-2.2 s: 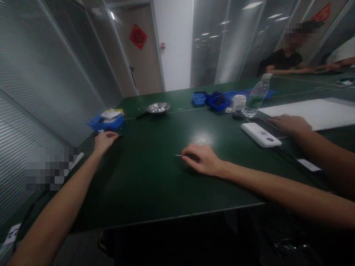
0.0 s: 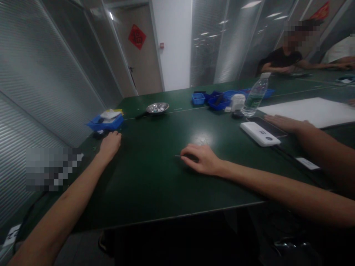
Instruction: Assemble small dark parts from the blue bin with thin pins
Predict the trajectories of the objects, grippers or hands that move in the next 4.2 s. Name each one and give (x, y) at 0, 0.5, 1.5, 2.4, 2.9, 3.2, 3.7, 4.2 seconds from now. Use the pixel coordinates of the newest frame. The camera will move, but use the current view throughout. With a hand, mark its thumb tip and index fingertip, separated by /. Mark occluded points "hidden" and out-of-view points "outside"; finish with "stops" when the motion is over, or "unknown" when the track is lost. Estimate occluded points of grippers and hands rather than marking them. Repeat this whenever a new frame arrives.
small dark part: hidden (120, 137) (121, 135) (145, 140) (169, 156) (170, 157) (175, 160) (174, 160)
left hand: (116, 145)/(118, 144) (117, 143)/(117, 143) (118, 144)/(118, 143) (140, 147)/(141, 146) (165, 163)/(165, 160) (166, 165)/(168, 159) (170, 168)/(173, 162) (171, 169)/(174, 153)

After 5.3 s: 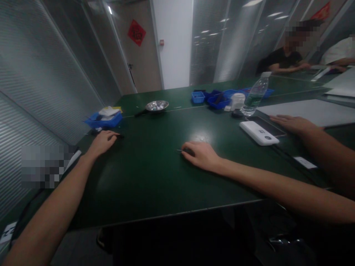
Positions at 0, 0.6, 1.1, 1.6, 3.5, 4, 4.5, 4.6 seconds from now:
left hand: (114, 142)/(116, 141) (104, 143)/(103, 141) (108, 142)/(108, 142) (106, 139)/(106, 139) (116, 141)/(116, 140) (117, 143)/(116, 142) (120, 143)/(117, 142) (120, 142)/(117, 142)

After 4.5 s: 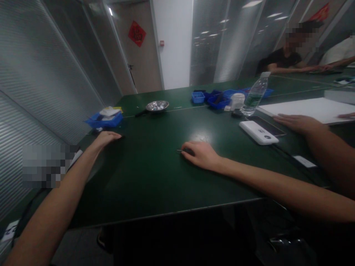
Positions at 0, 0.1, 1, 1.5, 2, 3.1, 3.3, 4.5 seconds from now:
thin metal pin tool with dark handle: (185, 150) (185, 150) (184, 151) (181, 152) (180, 155) (178, 158) (177, 158) (181, 153)
small dark part: (123, 137) (123, 137) (123, 136) (169, 154) (170, 157) (173, 160) (174, 161) (170, 154)
left hand: (120, 143)/(117, 142) (120, 142)/(118, 142) (123, 141)/(119, 142) (166, 155)/(169, 158) (167, 163)/(169, 161) (170, 166)/(172, 165) (170, 168)/(171, 164) (164, 162)/(171, 158)
right hand: (182, 159)/(181, 156) (182, 159)/(181, 156) (182, 159)/(181, 156) (180, 162)/(178, 157) (180, 164)/(177, 160) (180, 165)/(175, 163) (179, 167)/(174, 163) (180, 162)/(177, 158)

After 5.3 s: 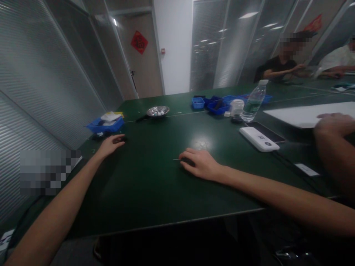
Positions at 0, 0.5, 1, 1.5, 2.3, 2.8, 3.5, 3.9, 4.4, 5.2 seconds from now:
small dark part: (125, 140) (124, 140) (125, 139) (125, 139) (126, 138) (127, 138) (172, 164) (172, 165) (174, 167) (169, 160)
left hand: (122, 148)/(121, 143) (114, 147)/(112, 147) (120, 144)/(119, 142) unknown

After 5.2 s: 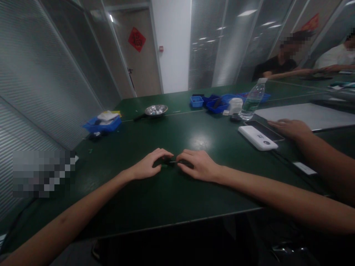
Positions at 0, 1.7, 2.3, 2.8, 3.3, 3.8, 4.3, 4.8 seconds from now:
small dark part: (168, 160) (116, 140) (117, 139) stops
left hand: (159, 172)/(171, 164) (112, 147)/(110, 145) (110, 143)/(108, 141) unknown

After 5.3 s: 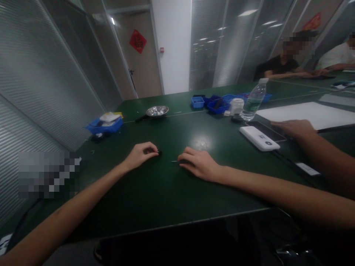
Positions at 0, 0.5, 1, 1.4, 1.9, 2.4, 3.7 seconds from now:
small dark part: (160, 153) (175, 165) (175, 166) (175, 166) (176, 168) (175, 168) (131, 141)
left hand: (154, 160)/(155, 158) (170, 173)/(171, 170) (171, 173)/(172, 170) (170, 174)/(171, 172) (171, 175)/(171, 173) (173, 176)/(174, 173) (126, 149)/(128, 146)

